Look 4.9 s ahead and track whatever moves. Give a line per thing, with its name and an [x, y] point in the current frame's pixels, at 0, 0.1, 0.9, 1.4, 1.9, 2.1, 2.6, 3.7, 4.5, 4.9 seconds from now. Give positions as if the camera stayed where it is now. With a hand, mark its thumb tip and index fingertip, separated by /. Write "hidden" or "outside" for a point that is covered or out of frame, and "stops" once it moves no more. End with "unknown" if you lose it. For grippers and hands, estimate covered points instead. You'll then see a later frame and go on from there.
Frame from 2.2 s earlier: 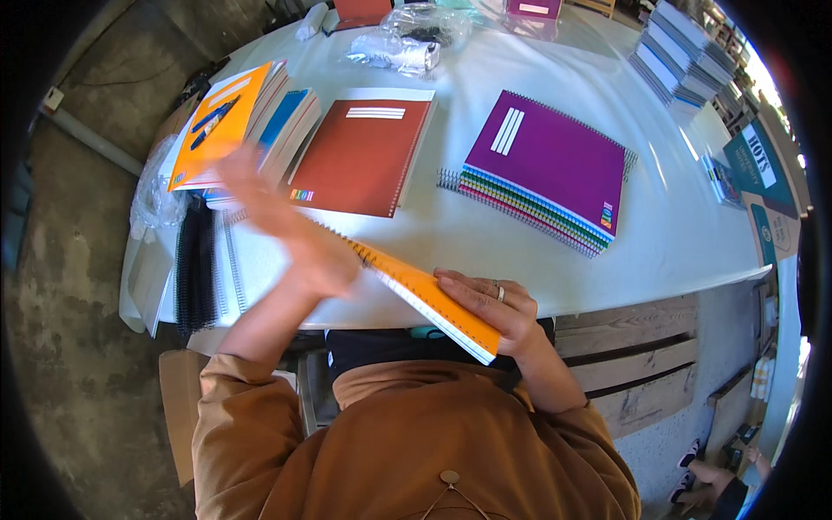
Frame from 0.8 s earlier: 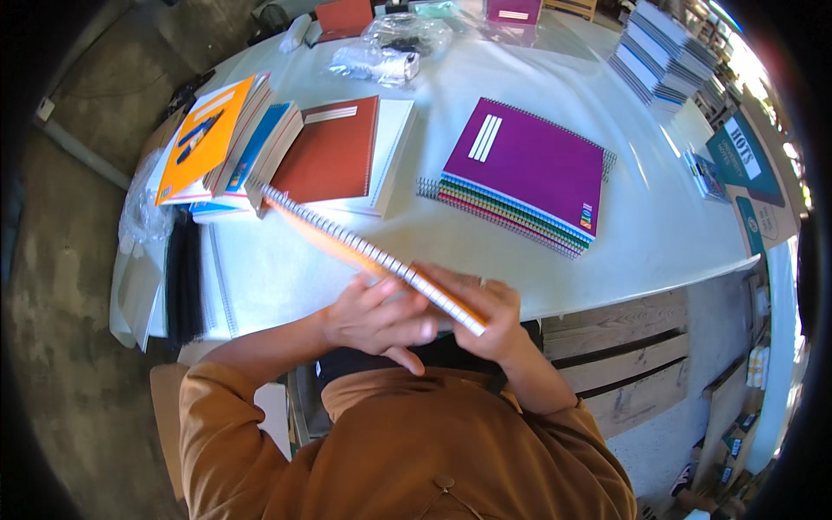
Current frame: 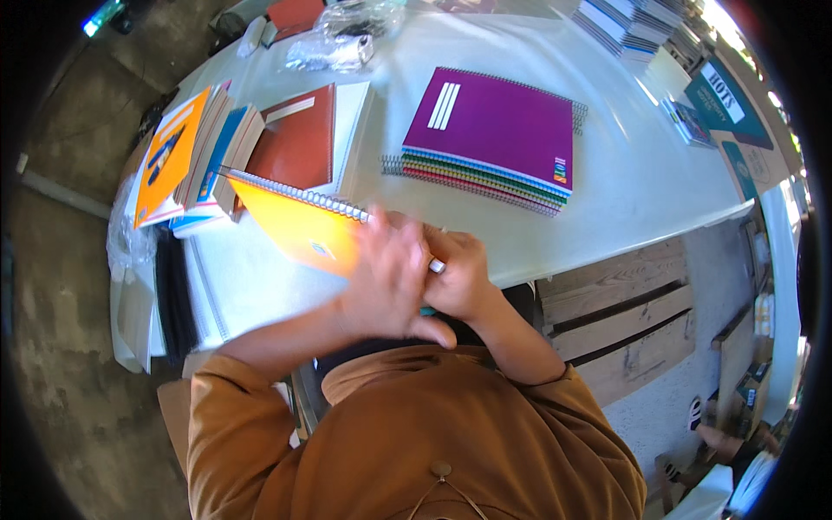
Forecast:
orange spiral notebook: [325, 234] [321, 225] [497, 77] [497, 123] stops
reddish-brown notebook: [299, 139] [299, 139] [299, 139] [299, 139] [299, 139] [299, 139] [274, 151] [275, 153] [266, 148] [267, 256]
left hand: [443, 303]/[361, 226] [442, 321]/[420, 244] [352, 58]/[341, 27] [412, 126]/[406, 131] [321, 142]/[313, 109] [319, 202]/[315, 168] [316, 197]/[313, 174] [316, 198]/[314, 176] [301, 151]/[293, 162] [138, 299]/[158, 261]
right hand: [392, 271]/[383, 227] [396, 261]/[392, 219] [638, 127]/[646, 113] [562, 168]/[576, 157] [575, 180]/[606, 167] [570, 179]/[603, 165] [569, 183]/[599, 165] [567, 183]/[591, 162] [562, 182]/[594, 162] [394, 209]/[395, 156]

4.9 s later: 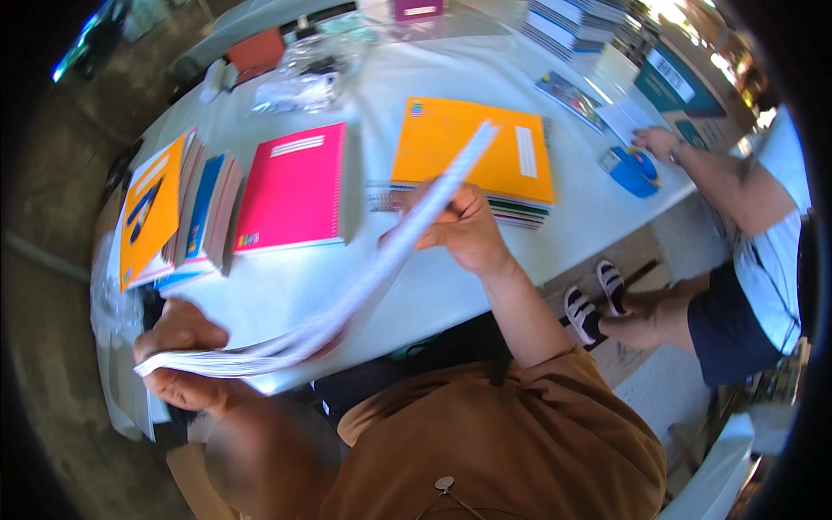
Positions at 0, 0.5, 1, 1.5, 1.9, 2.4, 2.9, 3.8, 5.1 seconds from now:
reddish-brown notebook: [345, 305] [350, 258] [355, 267] [365, 263] [369, 256] [373, 257] [371, 265] [396, 271] [380, 280]
black spiral binding coil: [207, 350] [207, 350] [207, 350] [179, 350] [252, 346] [219, 335] [213, 333] [243, 261] [201, 252]
left hand: [151, 367]/[166, 322] [285, 304]/[271, 280] [296, 318]/[289, 297] [187, 363]/[188, 352] [228, 286]/[242, 279] [236, 258]/[246, 272] [228, 246]/[239, 266] [250, 280]/[240, 251] [324, 326]/[253, 262]
right hand: [411, 244]/[405, 193] [416, 260]/[415, 232] [430, 244]/[421, 224] [447, 235]/[439, 211] [455, 234]/[447, 209] [460, 241]/[456, 214] [462, 251]/[447, 234] [452, 273]/[433, 248] [430, 298]/[416, 272]

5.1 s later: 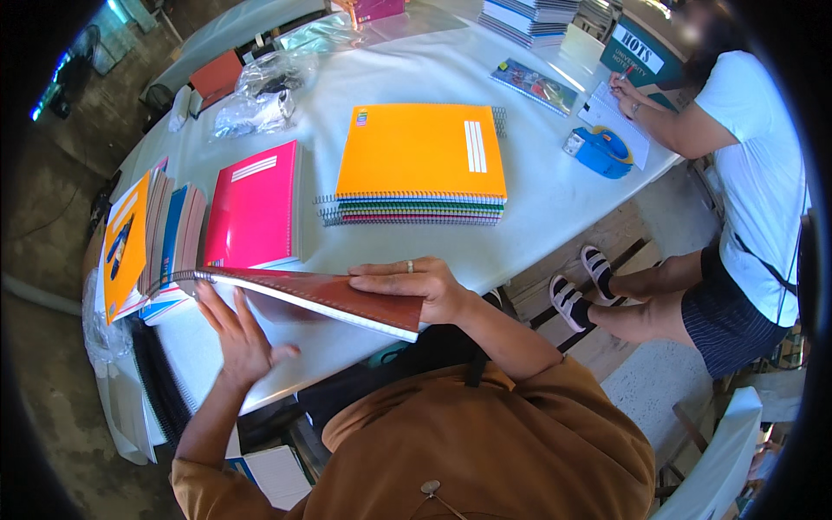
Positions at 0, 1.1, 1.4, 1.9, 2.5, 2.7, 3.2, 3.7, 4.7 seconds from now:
reddish-brown notebook: [318, 296] [320, 347] [316, 317] [325, 323] [330, 330] [339, 318] [333, 318] [335, 324] [329, 295]
black spiral binding coil: [166, 281] [187, 301] [195, 308] [193, 311] [189, 315] [198, 300] [220, 303] [196, 299] [189, 271]
left hand: [287, 340]/[213, 286] [204, 306]/[140, 309] [183, 301]/[189, 295] [243, 327]/[149, 280] [276, 330]/[171, 299] [289, 340]/[207, 321] [204, 286]/[206, 301] [186, 320]/[116, 314] [250, 239]/[212, 234]
right hand: [382, 309]/[359, 285] [371, 347]/[349, 328] [382, 318]/[360, 296] [389, 325]/[373, 302] [391, 328]/[376, 303] [399, 325]/[383, 301] [378, 321]/[354, 290] [378, 341]/[359, 317] [395, 279]/[386, 261]

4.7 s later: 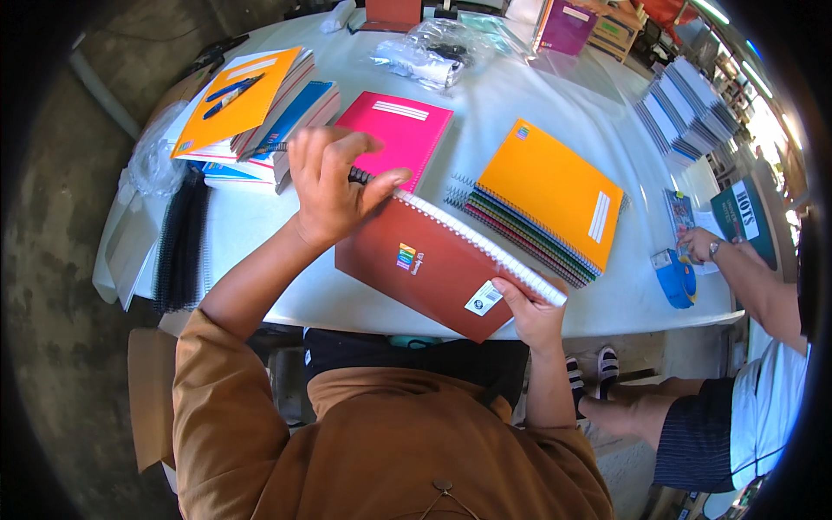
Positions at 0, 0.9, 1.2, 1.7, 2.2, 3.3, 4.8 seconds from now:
reddish-brown notebook: [429, 263] [424, 265] [421, 268] [418, 268] [438, 289] [426, 267] [429, 266]
black spiral binding coil: [318, 159] [296, 158] [294, 157] [311, 170] [338, 212] [346, 175] [313, 169]
left hand: [402, 169]/[369, 141] [396, 161]/[367, 163] [392, 152]/[368, 148] [379, 192]/[303, 96] [392, 303]/[361, 219] [431, 173]/[372, 102] [395, 212]/[398, 195]
right hand: [497, 282]/[498, 262] [487, 295]/[486, 271] [478, 298]/[483, 268] [474, 303]/[477, 272] [475, 311]/[478, 277] [474, 292]/[477, 262] [496, 274]/[494, 249]

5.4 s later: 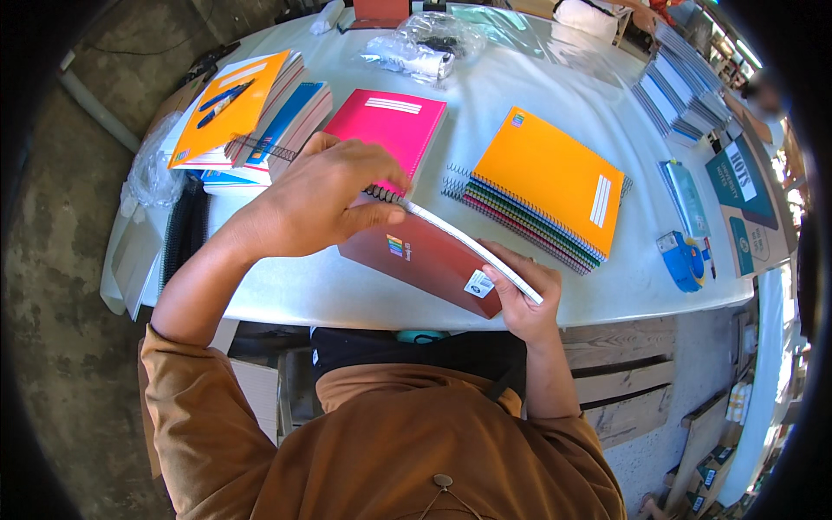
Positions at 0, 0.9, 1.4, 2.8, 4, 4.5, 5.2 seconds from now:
reddish-brown notebook: [426, 256] [440, 254] [422, 268] [401, 245] [381, 245] [381, 237] [593, 91]
black spiral binding coil: [312, 164] [339, 152] [337, 210] [343, 208] [392, 211] [366, 208] [706, 142]
left hand: [391, 209]/[388, 193] [418, 280]/[419, 198] [423, 331]/[402, 224] [454, 313]/[415, 212] [461, 350]/[476, 270] [498, 263]/[519, 248] [512, 64]/[456, 29]
right hand: [488, 270]/[484, 244] [481, 273]/[480, 245] [465, 286]/[458, 264] [483, 284]/[472, 253] [444, 282]/[448, 242] [464, 270]/[465, 256] [703, 169]/[692, 133]

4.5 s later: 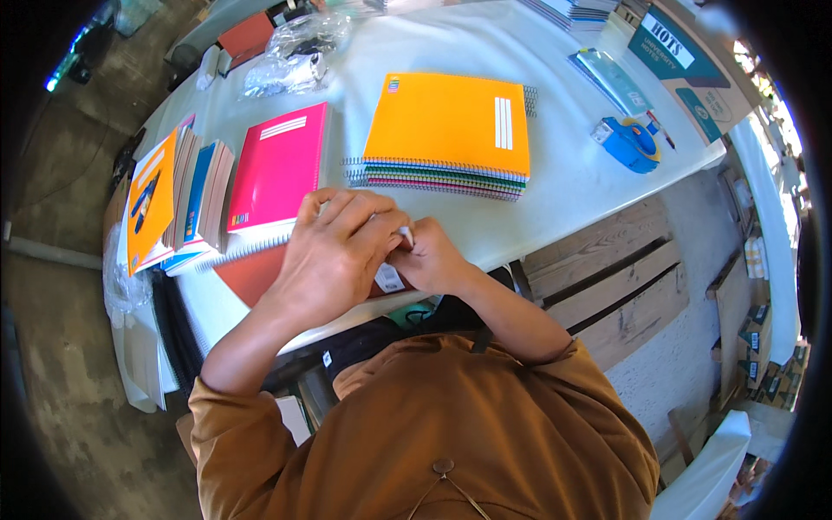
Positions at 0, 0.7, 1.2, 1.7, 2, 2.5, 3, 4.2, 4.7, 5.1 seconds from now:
reddish-brown notebook: [279, 268] [394, 41] [457, 117] [442, 119] stops
black spiral binding coil: [273, 243] [578, 15] [464, 74] [453, 72] stops
pink notebook: [279, 166] [279, 166] [279, 166] [279, 166] [279, 166] [266, 174] [257, 170] [236, 185] [233, 182] [173, 256]
left hand: [388, 241]/[397, 221] [295, 76]/[258, 65] [424, 145]/[422, 139] [360, 138]/[354, 137] [298, 217]/[298, 189] [297, 212]/[296, 198] [272, 193]/[273, 188] [278, 191]/[277, 188] [293, 200]/[274, 181] [177, 309]/[182, 298]
right hand: [375, 255]/[372, 242] [565, 46]/[545, 14] [556, 153]/[539, 140] [531, 148]/[543, 150] [543, 187]/[571, 177] [411, 234]/[409, 217] [332, 225]/[337, 199] [265, 191]/[287, 190] [280, 148]/[286, 141] [307, 196]/[326, 129]

